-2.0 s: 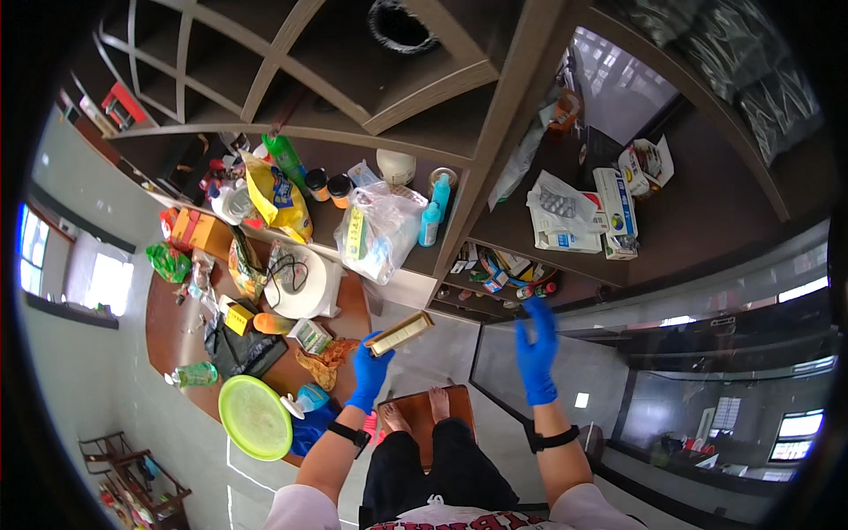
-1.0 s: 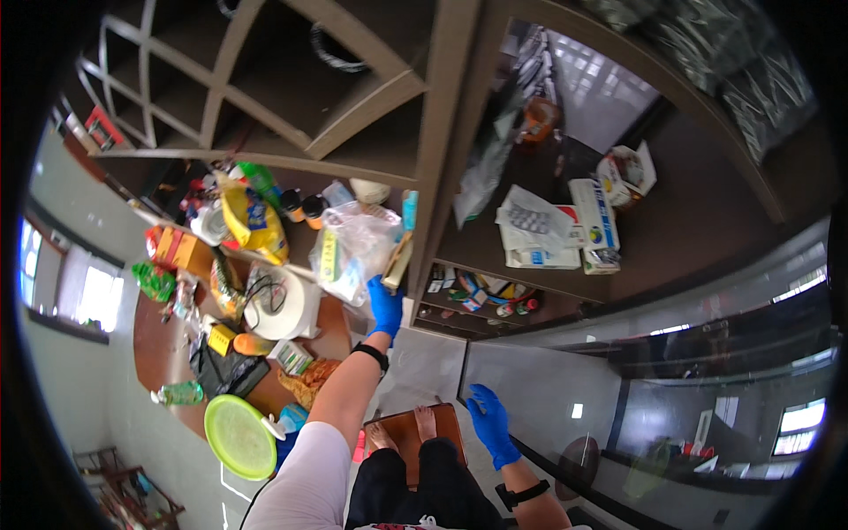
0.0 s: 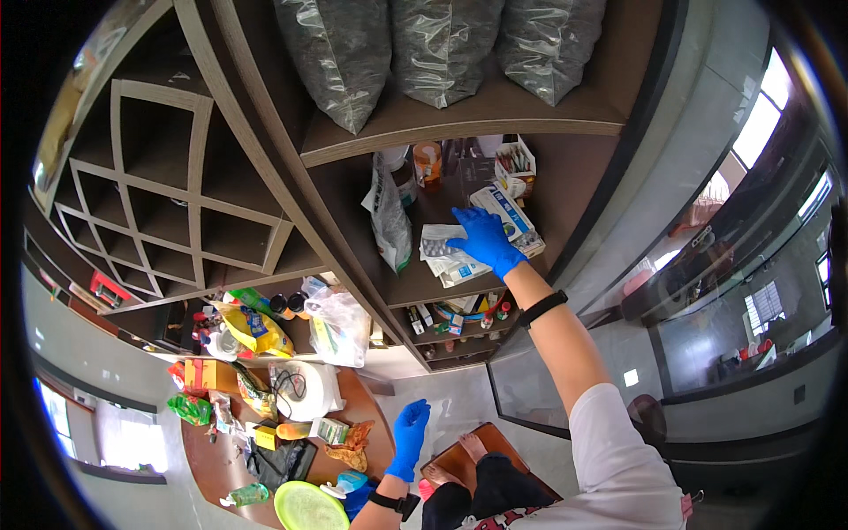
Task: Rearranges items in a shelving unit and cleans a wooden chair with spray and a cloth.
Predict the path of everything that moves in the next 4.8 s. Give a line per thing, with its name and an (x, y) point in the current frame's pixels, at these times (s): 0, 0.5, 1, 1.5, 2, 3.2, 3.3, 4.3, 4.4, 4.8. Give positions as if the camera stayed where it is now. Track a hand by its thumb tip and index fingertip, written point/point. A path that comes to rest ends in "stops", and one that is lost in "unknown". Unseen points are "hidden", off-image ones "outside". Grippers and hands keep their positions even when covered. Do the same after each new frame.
silver pill blister pack: (436, 248) (435, 247) (413, 272) (402, 330) (387, 349) (385, 288) (389, 285) (398, 272) (400, 269) (400, 264)
white paper sachet: (444, 238) (444, 238) (444, 238) (435, 250) (409, 261) (401, 257) (405, 255) (416, 253) (416, 250) (419, 243)
red and white medicine box: (462, 272) (462, 272) (462, 272) (462, 272) (462, 272) (481, 242) (479, 243) (498, 248) stops
blue and white medicine box: (507, 217) (507, 217) (507, 217) (507, 217) (507, 217) (507, 217) (507, 217) (507, 217) (489, 210) (475, 210)
left hand: (427, 411)/(425, 402) (424, 299)/(429, 293) (410, 284)/(423, 280) (397, 332)/(403, 324) (383, 354)/(386, 347) (387, 291)/(390, 283) (388, 287)/(391, 280) (400, 278)/(398, 273) (399, 276)/(398, 270) (402, 269)/(401, 259)
right hand: (448, 245)/(455, 210) (443, 250)/(451, 234) (422, 269)/(432, 264) (444, 265)/(447, 242) (421, 255)/(421, 264) (413, 263)/(417, 244) (414, 268)/(415, 251) (468, 240)/(477, 224) (480, 227)/(495, 200) (474, 242)/(486, 212)

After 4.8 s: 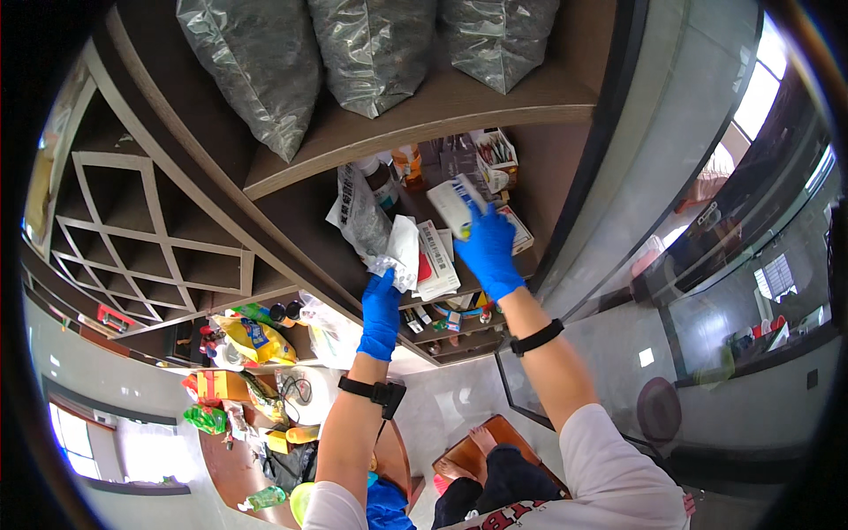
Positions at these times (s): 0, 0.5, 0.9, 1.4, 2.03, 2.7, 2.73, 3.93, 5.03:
silver pill blister pack: (386, 268) (374, 261) (381, 258) (380, 258) (392, 245) (423, 395) (426, 410) (397, 517) (389, 475)
white paper sachet: (404, 244) (388, 237) (396, 234) (390, 233) (406, 220) (441, 368) (441, 384) (397, 495) (404, 453)
blue and white medicine box: (460, 205) (421, 251) (432, 265) stops
small beige box: (515, 231) (515, 231) (507, 223) (424, 229) (433, 236) (422, 242) stops
orange cleaning cloth: (349, 450) (349, 450) (349, 450) (349, 450) (349, 450) (349, 450) (349, 450) (349, 449) (508, 259)
left hand: (390, 272)/(389, 261) (375, 265)/(379, 254) (381, 264)/(384, 256) (380, 260)/(387, 252) (390, 246)/(402, 240) (425, 394)/(421, 385) (426, 410)/(423, 402) (395, 519)/(396, 515) (390, 475)/(392, 469)
right hand: (461, 238)/(472, 206) (441, 260)/(456, 239) (492, 243)/(517, 225) (414, 255)/(439, 228) (453, 237)/(446, 238) (516, 283)/(519, 268) (510, 301)/(512, 288) (350, 443)/(349, 440) (480, 256)/(474, 240)

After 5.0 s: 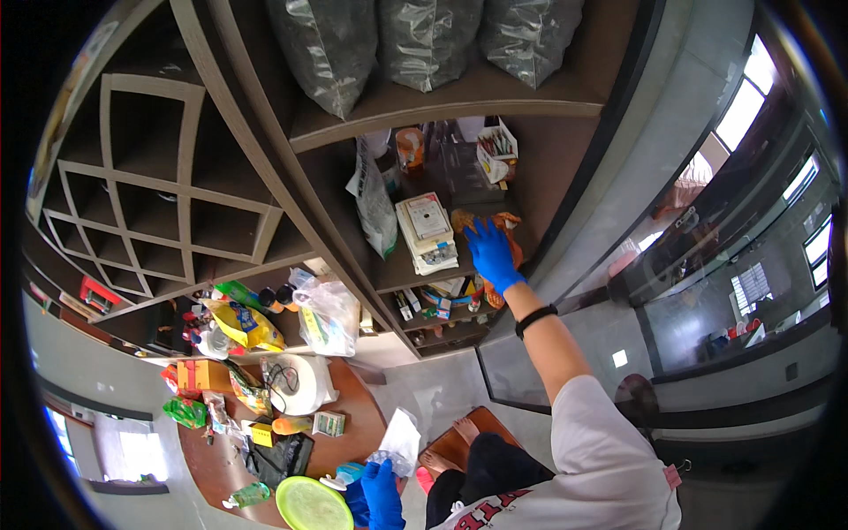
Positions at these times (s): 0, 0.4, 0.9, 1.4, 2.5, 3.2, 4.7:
silver pill blister pack: (386, 461) (378, 456) (421, 275) (406, 216) (424, 219) (481, 198) hidden
white paper sachet: (400, 437) (390, 432) (466, 268) (440, 209) (465, 207) (513, 191) (510, 189)
red and white medicine box: (435, 264) (435, 264) (435, 264) (435, 264) (440, 266) (509, 248) (511, 231)
blue and white medicine box: (429, 249) (429, 249) (429, 249) (429, 249) (438, 248) (510, 228) (511, 218)
small beige box: (425, 217) (425, 217) (425, 217) (425, 217) (434, 200) hidden hidden
orange cleaning cloth: (497, 245) (504, 271) (475, 392) (508, 366) (495, 386) (498, 298) (501, 271)
left hand: (387, 461)/(388, 454) (378, 457)/(381, 450) (425, 282)/(404, 259) (415, 219)/(395, 209) (432, 217)/(434, 220) (504, 201)/(489, 197) (502, 200)/(480, 200)
right hand: (469, 244)/(464, 228) (502, 235)/(505, 234) (473, 354)/(472, 354) (498, 344)/(495, 341) (477, 369)/(474, 366) (494, 279)/(495, 268) (506, 241)/(490, 238)

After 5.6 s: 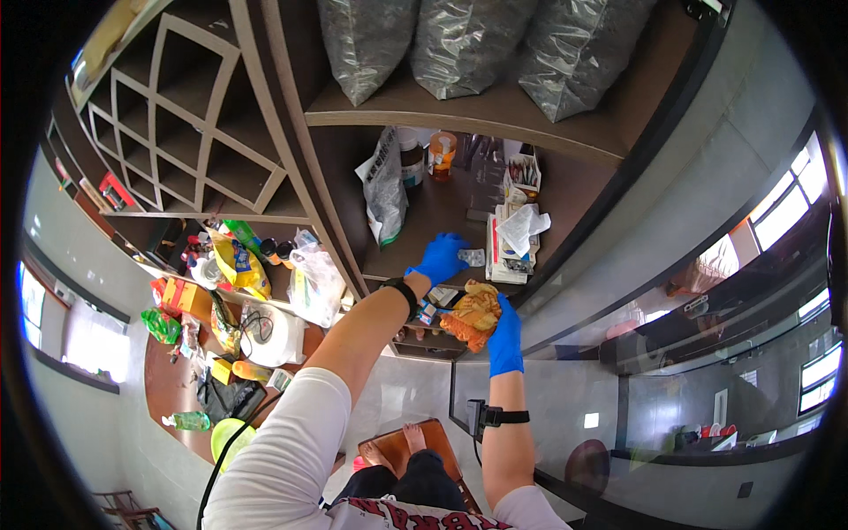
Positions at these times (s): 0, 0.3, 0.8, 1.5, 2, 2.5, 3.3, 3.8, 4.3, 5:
silver pill blister pack: (472, 257) (462, 236) (484, 195) hidden hidden hidden (491, 199) (491, 199) (491, 199) (459, 225)
orange cleaning cloth: (473, 314) (460, 340) (440, 356) (436, 412) (403, 448) (405, 454) (419, 429) (431, 444) (456, 452) (440, 442)
green and white medicine box: (280, 380) (280, 380) (280, 380) (280, 380) (280, 380) (297, 388) (442, 229) (476, 174) (509, 169) (503, 166)
left hand: (462, 257)/(465, 243) (460, 244)/(451, 239) (462, 192)/(460, 196) (380, 408)/(381, 404) (296, 391)/(291, 401) (299, 401)/(305, 401) (416, 230)/(421, 234) (456, 192)/(448, 185) (478, 168)/(469, 171) (443, 210)/(439, 201)
right hand: (500, 296)/(488, 290) (487, 318)/(476, 314) (456, 334)/(445, 331) (447, 386)/(436, 391) (404, 423)/(404, 429) (405, 434)/(404, 441) (432, 410)/(420, 412) (447, 424)/(435, 424) (456, 455)/(456, 442) (457, 425)/(445, 424)

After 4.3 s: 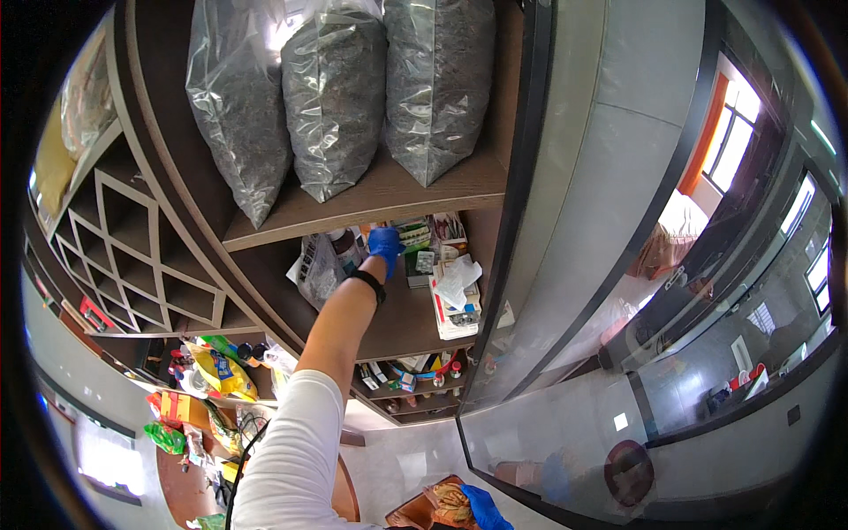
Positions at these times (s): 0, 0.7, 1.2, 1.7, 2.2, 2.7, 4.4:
silver pill blister pack: (424, 261) (398, 296) (391, 276) (403, 269) (416, 262) hidden hidden
orange cleaning cloth: (449, 503) (443, 498) (445, 503) (450, 503) (454, 501) (447, 493) (379, 292)
green and white medicine box: (413, 236) (391, 242) stops
large white and green medicine pouch: (317, 270) (317, 270) (317, 270) (317, 270) (317, 270) (317, 270) (297, 493)
left hand: (400, 238)/(393, 242) (378, 287)/(373, 279) (383, 284)/(378, 280) (399, 262)/(400, 265) (404, 271)/(400, 272) (348, 338)/(319, 323) (289, 518)/(301, 523)
right hand: (448, 506)/(447, 494) (454, 478)/(443, 480) (456, 486)/(447, 487) (462, 487)/(452, 488) (466, 487)/(458, 487) (454, 480)/(447, 476) (357, 300)/(353, 291)

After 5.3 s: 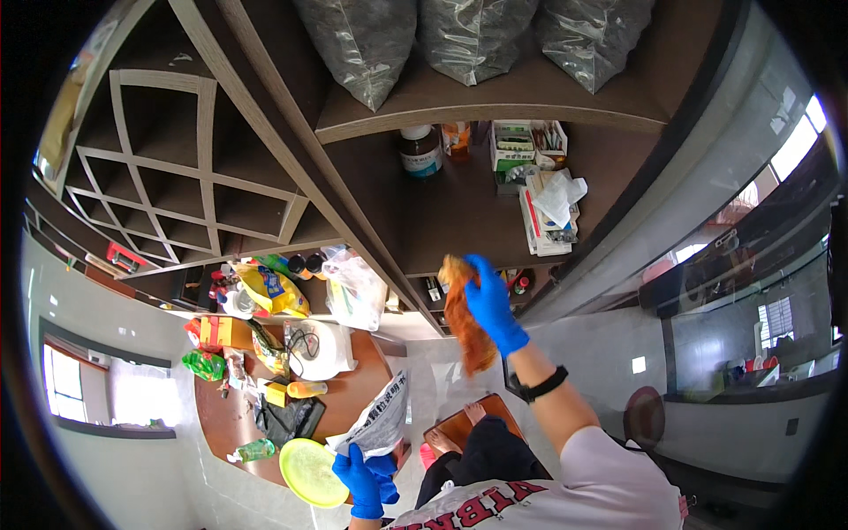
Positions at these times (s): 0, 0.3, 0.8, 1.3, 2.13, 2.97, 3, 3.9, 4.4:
orange cleaning cloth: (465, 314) (491, 238) (418, 327) (499, 323) (505, 356) (508, 345) (508, 347) (501, 371) (506, 382)
large white and green medicine pouch: (376, 420) (382, 424) (379, 418) (451, 235) (542, 190) (517, 190) (517, 192) (458, 288) (466, 294)
left hand: (352, 446)/(360, 450) (357, 448)/(360, 441) (355, 442)/(358, 438) (418, 269)/(432, 274) (524, 250)/(510, 217) (527, 247)/(488, 213) (526, 244)/(490, 211) (449, 319)/(457, 300) (457, 316)/(465, 304)
right hand: (470, 280)/(469, 260) (485, 219)/(491, 196) (428, 330)/(425, 330) (511, 298)/(506, 295) (514, 327)/(508, 325) (518, 311)/(513, 316) (518, 313)/(512, 317) (501, 335)/(505, 340) (504, 349)/(507, 337)

